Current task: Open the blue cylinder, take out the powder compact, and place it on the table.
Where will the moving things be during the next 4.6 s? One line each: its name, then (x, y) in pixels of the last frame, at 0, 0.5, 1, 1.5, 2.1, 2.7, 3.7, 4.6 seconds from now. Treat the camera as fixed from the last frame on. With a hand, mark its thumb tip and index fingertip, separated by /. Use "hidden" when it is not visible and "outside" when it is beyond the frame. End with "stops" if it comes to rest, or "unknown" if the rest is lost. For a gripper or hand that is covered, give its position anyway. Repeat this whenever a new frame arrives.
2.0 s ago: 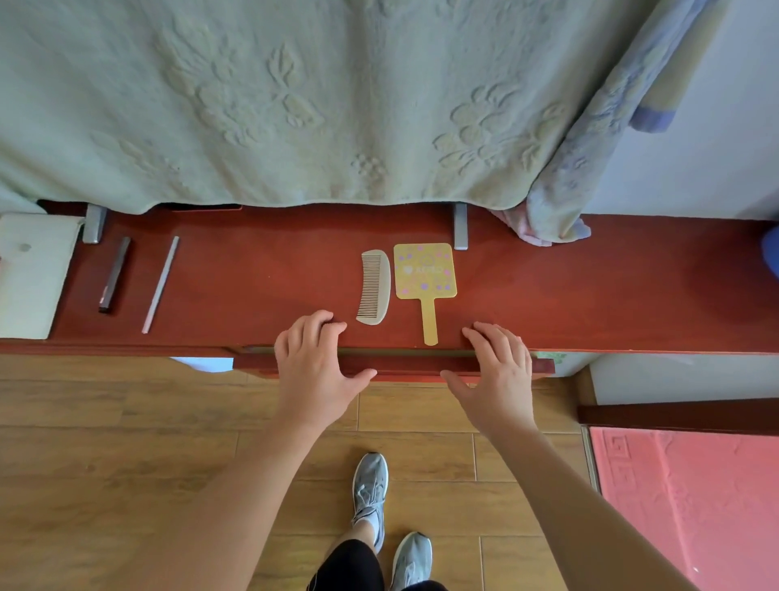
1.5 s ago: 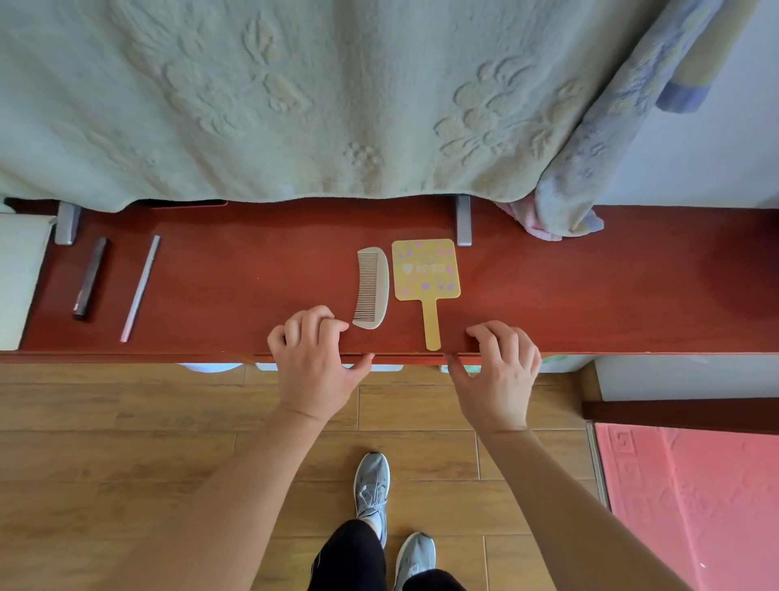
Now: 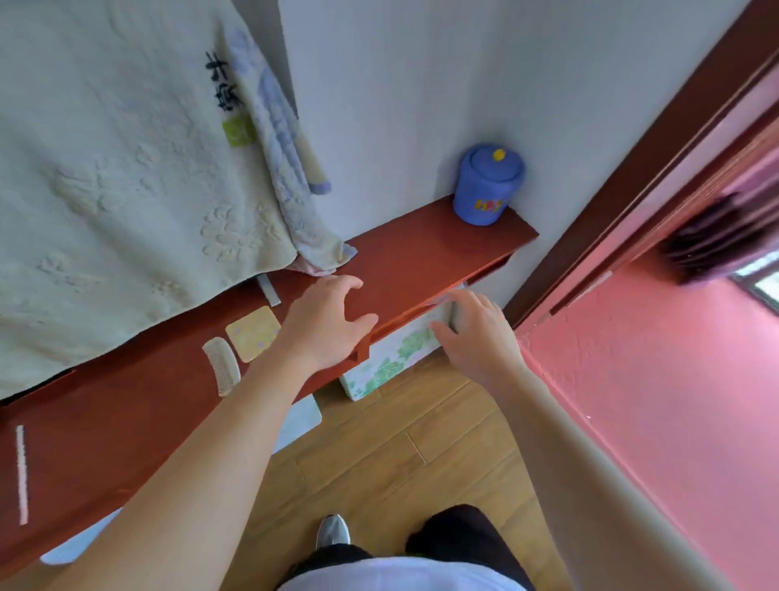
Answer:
blue lid with yellow knob: (497, 161) (497, 161) (497, 161) (497, 161) (505, 158) (499, 138) (449, 220) (468, 195)
left hand: (375, 311)/(361, 278) (484, 238)/(465, 211) (489, 176)/(470, 159) (505, 149)/(494, 136) (497, 160)/(494, 164) (489, 137)/(493, 134) (441, 224)/(442, 226) (492, 176)/(488, 179)
right hand: (436, 318)/(445, 290) (524, 249)/(524, 229) (519, 187)/(520, 172) (510, 178)/(528, 152) (501, 185)/(520, 164) (502, 184)/(516, 160) (497, 186)/(522, 163) (494, 181)/(519, 161)

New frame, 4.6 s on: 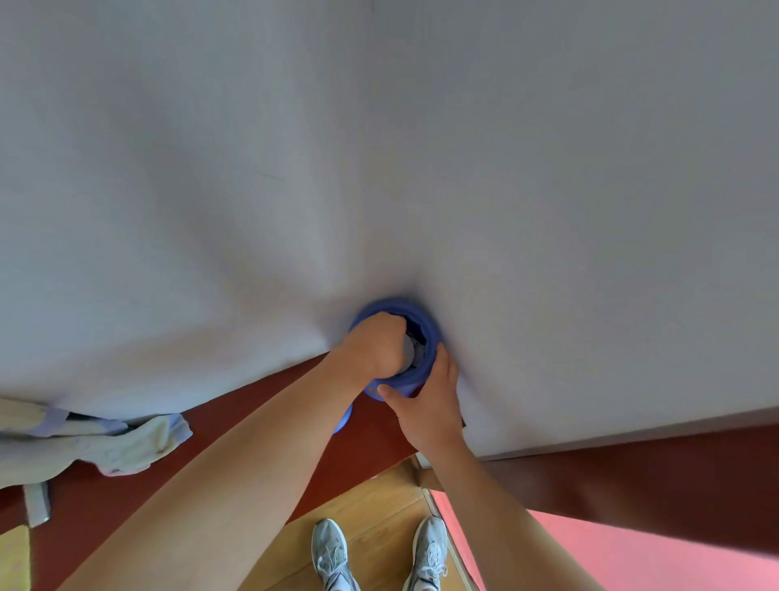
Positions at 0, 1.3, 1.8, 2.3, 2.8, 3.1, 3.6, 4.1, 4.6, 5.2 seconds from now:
blue lid with yellow knob: (342, 417) (342, 417) (342, 417) (342, 417) (342, 417) (342, 417) (342, 417) (334, 403) (326, 379) (364, 339)
round white powder compact: (408, 352) (373, 333) (281, 402) (271, 423) (269, 429) (265, 423) stops
left hand: (397, 347)/(394, 345) (355, 324)/(362, 304) (270, 407)/(275, 384) (254, 431)/(258, 407) (251, 435)/(254, 415) (262, 418)/(246, 396) (353, 344)/(349, 325) (323, 397)/(330, 385) (304, 385)/(312, 390) (345, 333)/(359, 324)

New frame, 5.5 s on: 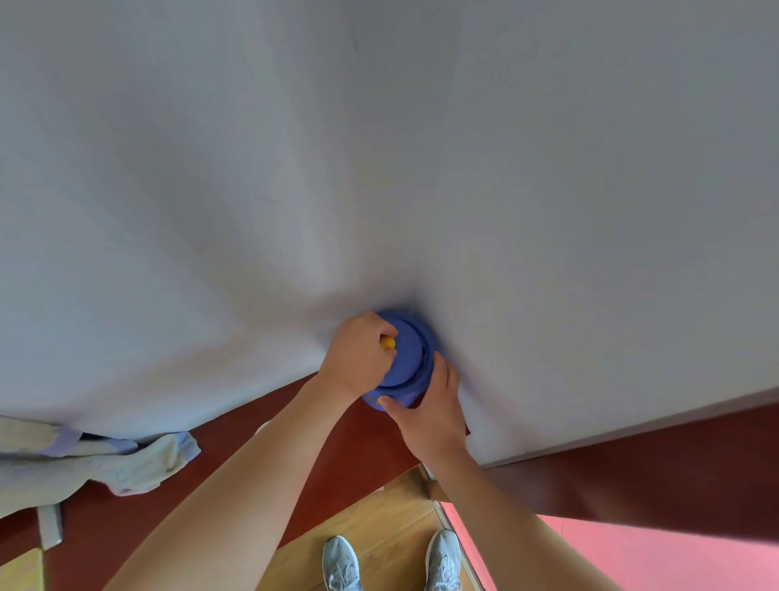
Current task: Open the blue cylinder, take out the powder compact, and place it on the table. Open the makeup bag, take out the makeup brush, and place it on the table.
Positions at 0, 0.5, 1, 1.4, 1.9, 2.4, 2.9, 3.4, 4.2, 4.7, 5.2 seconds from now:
left hand: (379, 349)/(381, 354) (388, 350)/(386, 356) (389, 350)/(390, 355) (391, 352)/(389, 361) (390, 354)/(385, 357) (395, 344)/(391, 318) (333, 358)/(330, 332) (297, 406)/(286, 373) outside outside unknown
right hand: (380, 395)/(430, 350) (380, 396)/(430, 350) (382, 398)/(431, 351) (385, 400)/(430, 351) (385, 400)/(431, 352) (378, 400)/(424, 347) (393, 382)/(422, 344) (395, 393)/(398, 370) (228, 581)/(256, 582) outside outside

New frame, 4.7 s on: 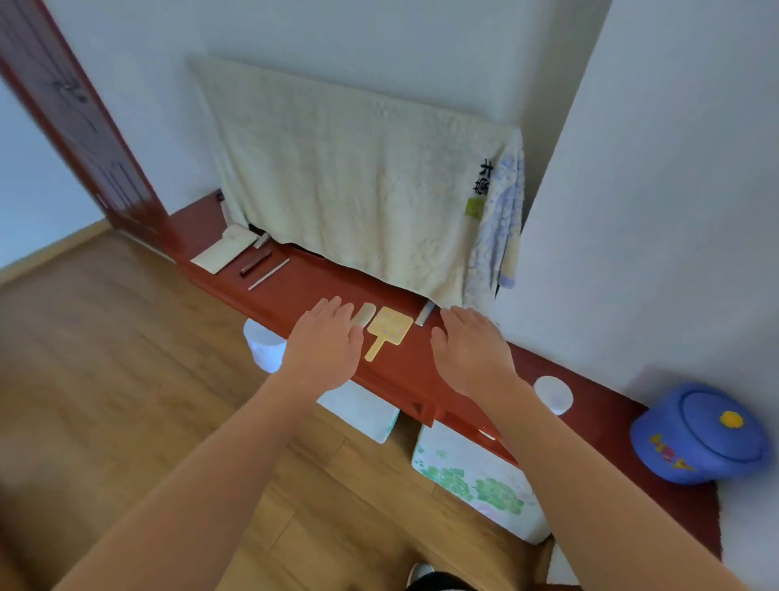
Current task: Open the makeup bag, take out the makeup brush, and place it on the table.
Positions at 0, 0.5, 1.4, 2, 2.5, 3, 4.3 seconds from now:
cream makeup brush pouch: (224, 249) (224, 249) (224, 249) (224, 249) (224, 249) (224, 249) (198, 216)
left hand: (355, 321)/(348, 303) (207, 329)/(203, 322) (60, 255)/(62, 247) (108, 188)/(118, 182) (181, 189)/(193, 186) (208, 213)/(217, 209) (192, 211)/(208, 206)
right hand: (441, 327)/(444, 328) (303, 292)/(312, 296) (133, 233)/(157, 245) (172, 191)/(186, 195) (221, 201)/(228, 210) (242, 218)/(250, 224) (207, 210)/(216, 201)

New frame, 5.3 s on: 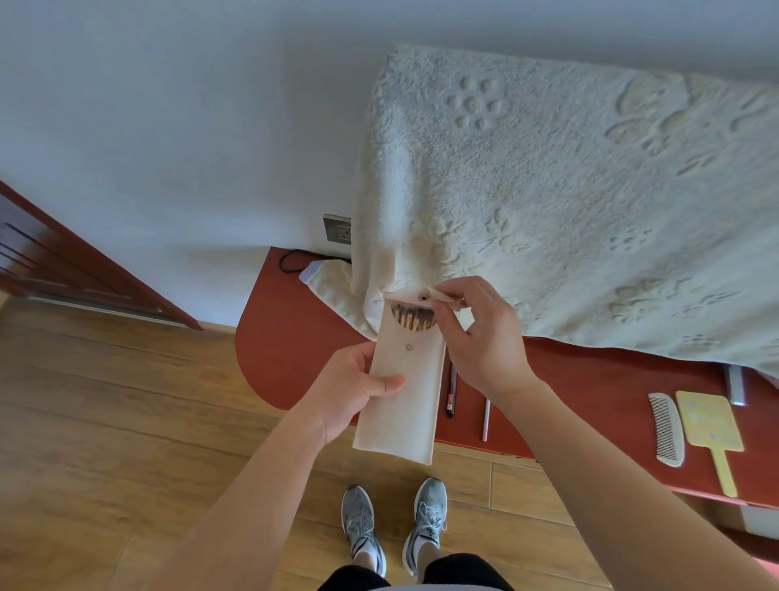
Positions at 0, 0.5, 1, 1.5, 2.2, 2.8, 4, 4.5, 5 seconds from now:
cream makeup brush pouch: (405, 380) (408, 371) (406, 369) (408, 374) (384, 404) (384, 407) (401, 413) (399, 387) (397, 378)
makeup brushes in clear sleeves: (425, 319) (425, 319) (425, 319) (429, 322) (413, 330) (427, 324) (449, 351) (445, 334) (441, 357)
left hand: (405, 385)/(411, 361) (405, 390)/(411, 361) (405, 387)/(413, 356) (404, 391)/(414, 360) (377, 424)/(391, 394) (378, 424)/(392, 394) (398, 420)/(417, 392) (399, 396)/(416, 362) (399, 385)/(416, 351)
right hand: (441, 300)/(438, 293) (444, 298)/(446, 279) (446, 311)/(435, 301) (435, 316)/(436, 319) (440, 283)/(437, 284) (477, 254)/(469, 262) (481, 265)/(478, 278) (485, 257)/(480, 267) (469, 268)/(468, 279)

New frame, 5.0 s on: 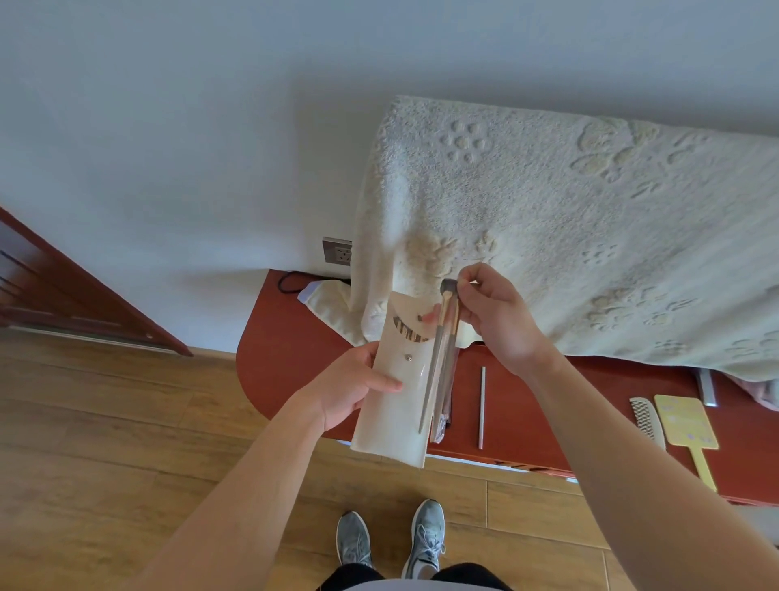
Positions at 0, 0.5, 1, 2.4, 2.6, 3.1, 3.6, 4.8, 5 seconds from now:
makeup brushes in clear sleeves: (441, 359) (438, 358) (433, 371) (456, 389) (471, 396) (505, 411) (505, 413) (511, 411) (514, 424)
left hand: (401, 391)/(415, 360) (409, 381)/(420, 356) (409, 339)/(421, 339) (423, 356)/(417, 356) (421, 360)/(416, 355) (407, 365)/(400, 357) (399, 362)/(393, 362) (399, 359)/(380, 347) (418, 369)/(410, 358)
right hand: (462, 281)/(461, 290) (458, 285)/(457, 294) (445, 294)/(444, 305) (476, 324)/(473, 333) (492, 332)/(489, 342) (517, 360)/(512, 366) (516, 366)/(512, 369) (515, 361)/(515, 354) (497, 360)/(498, 354)

